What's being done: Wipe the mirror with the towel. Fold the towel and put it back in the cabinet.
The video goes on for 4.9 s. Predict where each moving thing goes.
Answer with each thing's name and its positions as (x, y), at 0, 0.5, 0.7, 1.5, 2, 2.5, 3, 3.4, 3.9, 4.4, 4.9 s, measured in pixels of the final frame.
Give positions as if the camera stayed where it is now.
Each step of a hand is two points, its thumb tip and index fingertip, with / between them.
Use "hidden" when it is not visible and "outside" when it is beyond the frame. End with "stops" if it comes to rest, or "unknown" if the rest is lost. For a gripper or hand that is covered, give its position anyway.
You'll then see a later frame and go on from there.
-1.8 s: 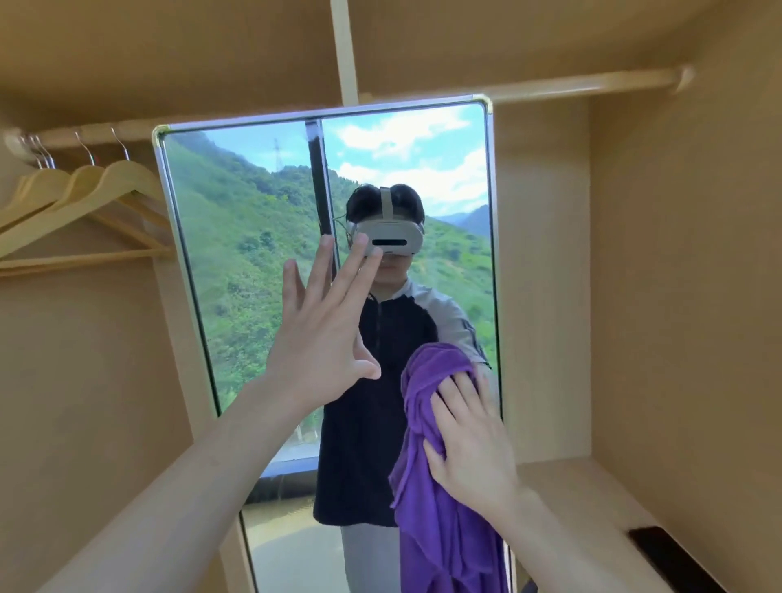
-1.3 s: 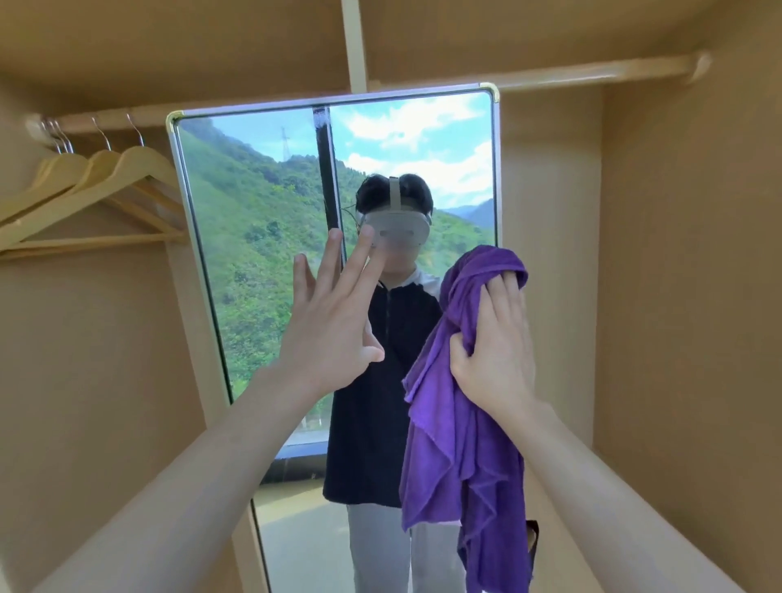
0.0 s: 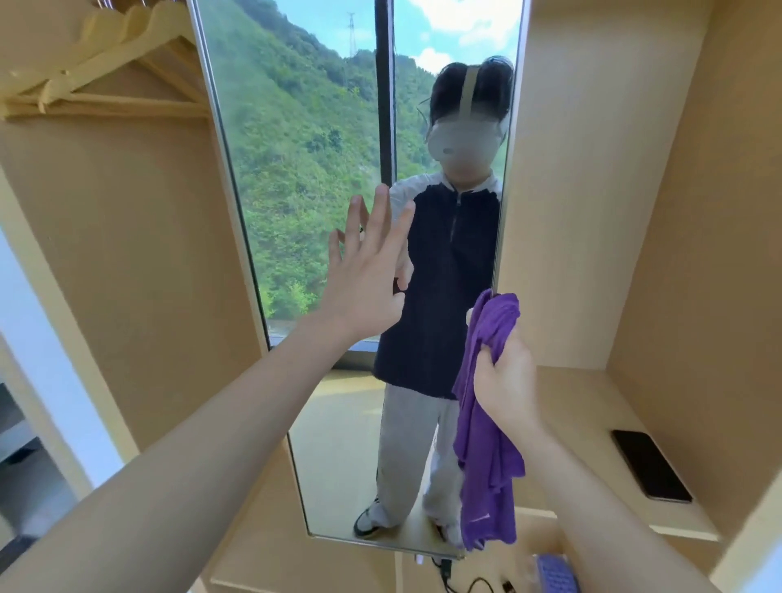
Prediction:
purple towel: (486, 422) (494, 367) (493, 378) (363, 412) (327, 382) (345, 342) (339, 356) (310, 424) (243, 472) (249, 449) (245, 423)
metal-framed full-length mirror: (373, 263) (376, 272) (379, 280) (347, 248) (367, 227) (399, 219) (411, 226) (400, 337) stops
left hand: (394, 287)/(406, 205) (413, 297)/(411, 225) (440, 294)/(411, 224) (331, 328)/(333, 261) (320, 308)/(323, 255) (343, 288)/(355, 239) (348, 293)/(357, 251) (323, 384)/(342, 359) (275, 425)/(286, 434) (248, 437)/(268, 436) (234, 402)/(251, 399)
right hand: (489, 350)/(482, 334) (499, 267)/(500, 282) (491, 285)/(496, 300) (347, 306)/(335, 302) (338, 291)/(327, 279) (364, 274)/(357, 262) (366, 289)/(357, 275) (335, 390)/(323, 389) (269, 460)/(258, 439) (251, 478)/(240, 437) (320, 436)/(307, 417)

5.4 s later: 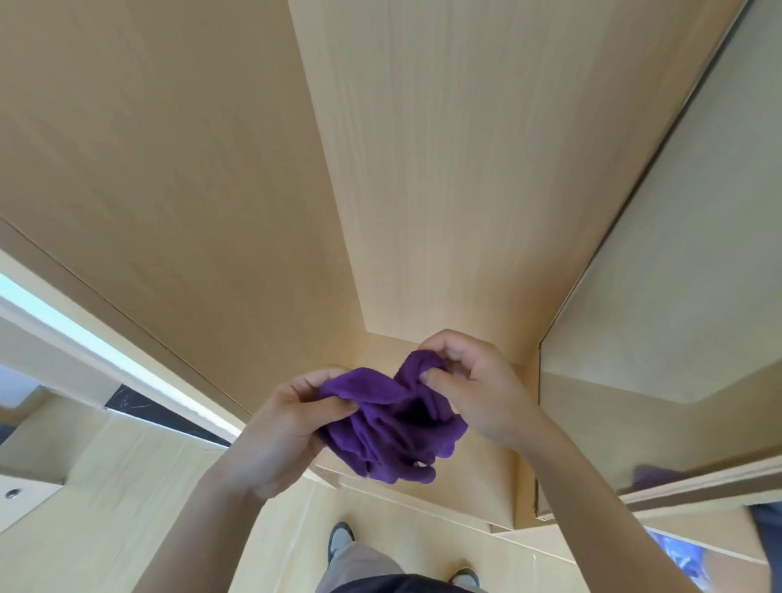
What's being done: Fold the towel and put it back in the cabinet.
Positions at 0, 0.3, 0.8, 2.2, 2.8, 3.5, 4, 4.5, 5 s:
purple towel: (391, 422) (395, 398) (359, 374) (363, 323) (384, 346) (399, 339) (384, 346) (367, 347) (349, 353)
left hand: (363, 405)/(372, 393) (358, 397)/(377, 371) (342, 343)/(351, 334) (300, 271)/(322, 277) (302, 291)/(288, 301) (305, 263)/(319, 269) (379, 355)/(401, 333) (357, 311)/(380, 312) (330, 305)/(347, 306)
right hand: (424, 372)/(415, 369) (417, 334)/(389, 323) (356, 302)/(372, 285) (485, 353)/(477, 346) (514, 359)/(495, 335) (534, 312)/(542, 322) (397, 329)/(395, 339) (420, 326)/(395, 308) (397, 320)/(394, 318)

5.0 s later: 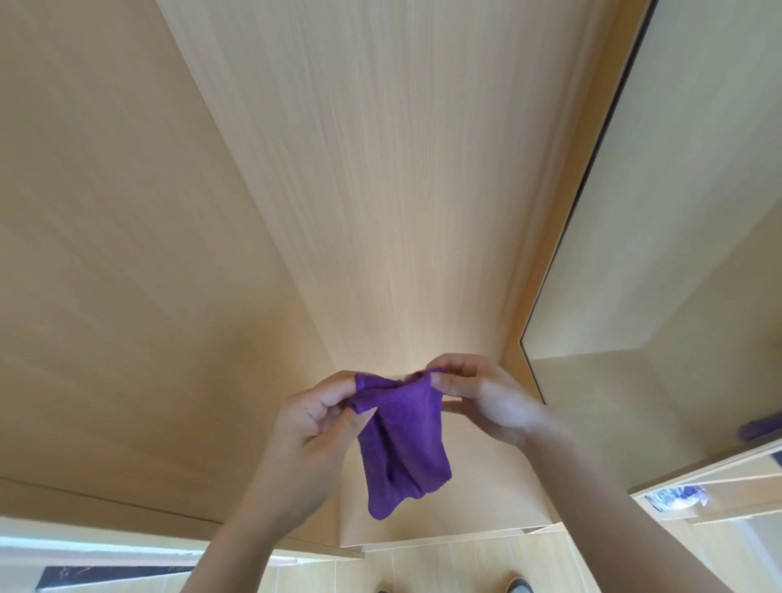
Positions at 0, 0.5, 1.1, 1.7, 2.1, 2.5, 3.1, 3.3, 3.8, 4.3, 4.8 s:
purple towel: (401, 438) (395, 387) (349, 413) (401, 412) (417, 433) (412, 431) (435, 415) (419, 398) (456, 357) (434, 409) (454, 546)
left hand: (371, 396)/(396, 393) (328, 378)/(345, 374) (291, 336)/(320, 323) (333, 395)/(340, 392) (359, 402)/(360, 415) (388, 403)/(424, 413) (380, 417)/(388, 394) (358, 391)/(353, 365) (380, 298)/(372, 281) (377, 361)/(398, 368) (409, 546)/(417, 514)
right hand: (428, 380)/(420, 378) (452, 323)/(453, 325) (389, 466)/(371, 448) (427, 399)/(439, 411) (435, 392)/(455, 402) (413, 390)/(426, 394) (489, 394)/(487, 402) (475, 401)/(467, 393) (522, 337)/(541, 259) (466, 416)/(461, 372) (498, 550)/(487, 505)

